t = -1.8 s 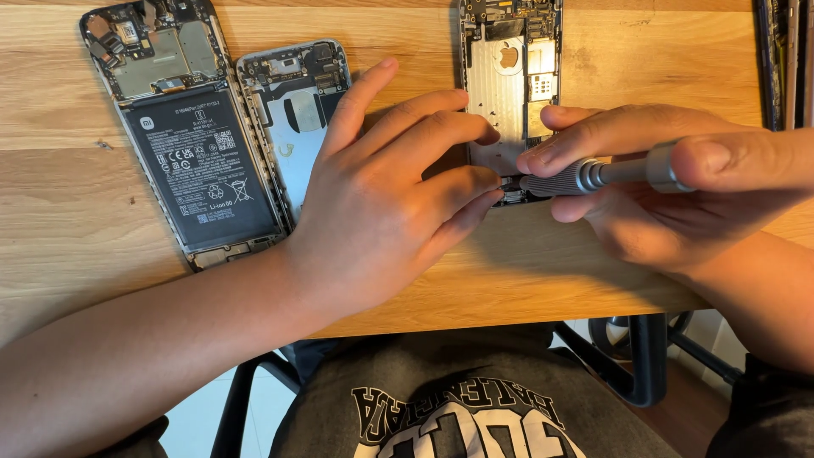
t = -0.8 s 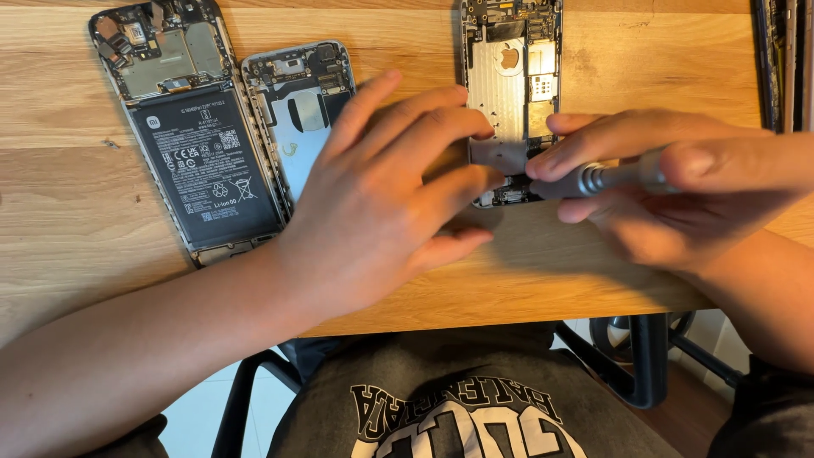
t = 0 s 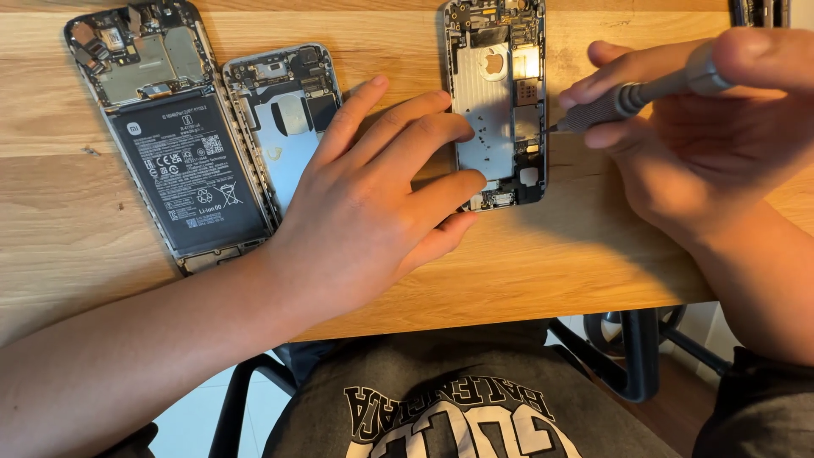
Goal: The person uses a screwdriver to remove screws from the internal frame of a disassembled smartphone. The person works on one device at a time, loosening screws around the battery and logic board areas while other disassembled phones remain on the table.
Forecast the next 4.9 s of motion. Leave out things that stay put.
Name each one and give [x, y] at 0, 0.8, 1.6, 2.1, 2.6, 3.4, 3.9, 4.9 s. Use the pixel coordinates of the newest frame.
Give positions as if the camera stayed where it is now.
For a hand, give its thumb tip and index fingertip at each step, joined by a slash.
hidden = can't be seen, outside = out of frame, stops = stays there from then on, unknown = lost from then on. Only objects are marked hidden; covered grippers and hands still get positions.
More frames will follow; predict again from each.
silver precision screwdriver: [636, 97] [649, 76] [588, 152] [584, 178] [586, 172] [585, 178] [586, 179] [554, 121]
left hand: [467, 204]/[466, 191] [470, 206]/[461, 200] [469, 208]/[465, 194] [472, 211]/[461, 194] [474, 208]/[462, 195] [473, 210]/[465, 194] [472, 206]/[461, 199] [451, 186]/[442, 198]
right hand: [591, 113]/[717, 43] [607, 99]/[752, 4] [590, 192]/[635, 122] [554, 237]/[634, 184] [532, 227]/[639, 174] [557, 218]/[644, 192] [579, 203]/[647, 177] [543, 147]/[606, 72]

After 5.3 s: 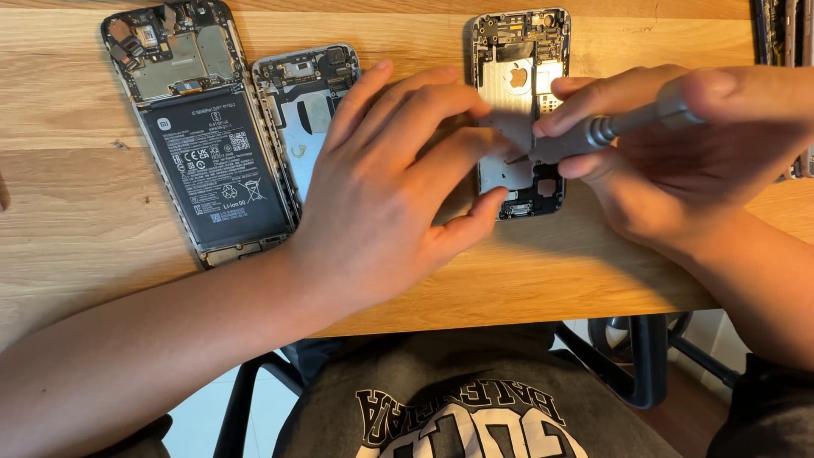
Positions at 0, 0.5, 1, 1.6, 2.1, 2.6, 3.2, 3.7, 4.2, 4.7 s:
silver precision screwdriver: [605, 129] [626, 131] [634, 123] [641, 122] [640, 122] [637, 128] [586, 184] stops
left hand: [500, 189]/[496, 156] [522, 172]/[511, 168] [524, 171]/[513, 160] [521, 162]/[513, 162] [525, 166]/[508, 168] [519, 189]/[509, 163] [495, 204]/[477, 213] stops
right hand: [584, 153]/[708, 62] [581, 151]/[745, 60] [587, 149]/[706, 51] [593, 151]/[756, 41] [596, 157]/[753, 48] [603, 154]/[752, 54] [598, 225]/[627, 172] [591, 223]/[616, 175] [591, 226]/[616, 171] [591, 230]/[614, 170]

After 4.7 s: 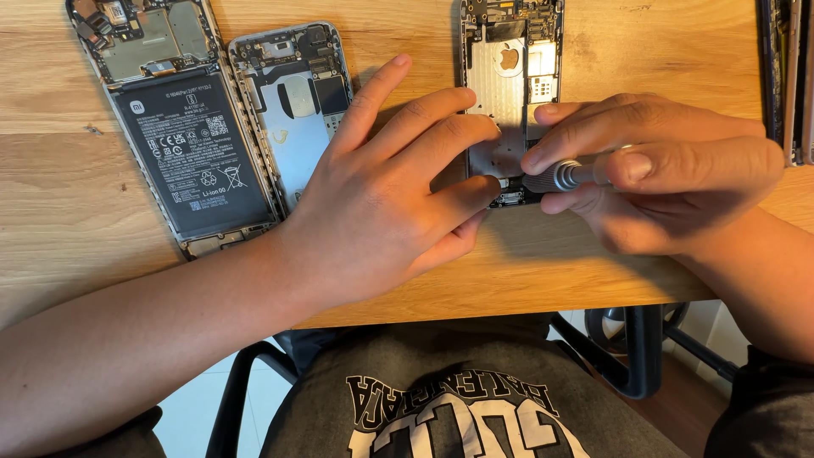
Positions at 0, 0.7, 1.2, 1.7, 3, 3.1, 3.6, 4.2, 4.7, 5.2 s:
silver precision screwdriver: [572, 174] [570, 198] [570, 196] [570, 201] [580, 154] [583, 154] [592, 154] [593, 155] [591, 182] [583, 185]
left hand: [484, 191]/[461, 199] [472, 209]/[479, 193] [477, 205]/[476, 199] [476, 203]/[468, 203] [491, 187]/[482, 182] [492, 184]/[483, 185] [487, 179]/[485, 183] [492, 192]/[489, 179] [480, 208]/[465, 190] [475, 199]/[460, 187]
right hand: [584, 219]/[606, 156] [555, 219]/[599, 207] [595, 245]/[583, 200] [554, 222]/[607, 215] [567, 184]/[659, 106] [567, 186]/[663, 105] [576, 180]/[689, 98] [575, 182]/[691, 95] [609, 225]/[639, 169] [593, 225]/[613, 173]

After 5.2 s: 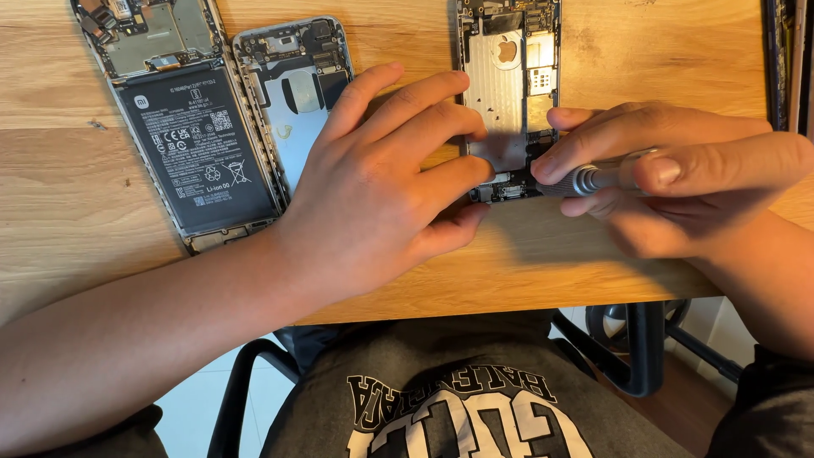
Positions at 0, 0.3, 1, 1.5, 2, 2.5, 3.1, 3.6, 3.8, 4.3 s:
silver precision screwdriver: [589, 179] [584, 183] [588, 200] [589, 211] [584, 185] [607, 79] [609, 78] [643, 104] [647, 103] [656, 99]
left hand: [480, 194]/[465, 182] [484, 197]/[465, 186] [483, 191]/[475, 183] [484, 188]/[473, 179] [474, 208]/[472, 174] [477, 196]/[470, 177] [485, 166]/[473, 169] [504, 177]/[491, 166] [502, 173]/[488, 169] [503, 169]/[491, 166]
right hand: [599, 220]/[620, 167] [634, 189]/[568, 178] [585, 256]/[638, 239] [597, 230]/[628, 223] [634, 184]/[568, 179] [591, 77]/[712, 14] [582, 96]/[744, 5] [621, 147]/[760, 29] [626, 144]/[778, 16] [635, 145]/[796, 14]

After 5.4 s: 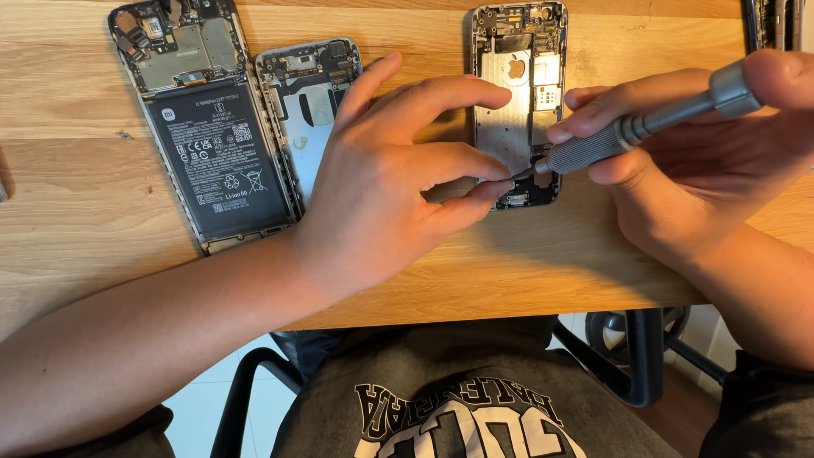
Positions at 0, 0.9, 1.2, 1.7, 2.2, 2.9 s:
silver precision screwdriver: [633, 130] [623, 142] [631, 143] [570, 180] [561, 183] [558, 192]
left hand: [501, 184]/[500, 181] [505, 184]/[506, 177] [501, 193]/[505, 173] [472, 202]/[479, 205] [466, 192]/[473, 207] [476, 199]/[465, 213]
right hand: [613, 158]/[738, 64] [601, 156]/[728, 71] [603, 165]/[762, 78] [589, 215]/[611, 158] [582, 214]/[600, 160] [571, 231]/[578, 186]

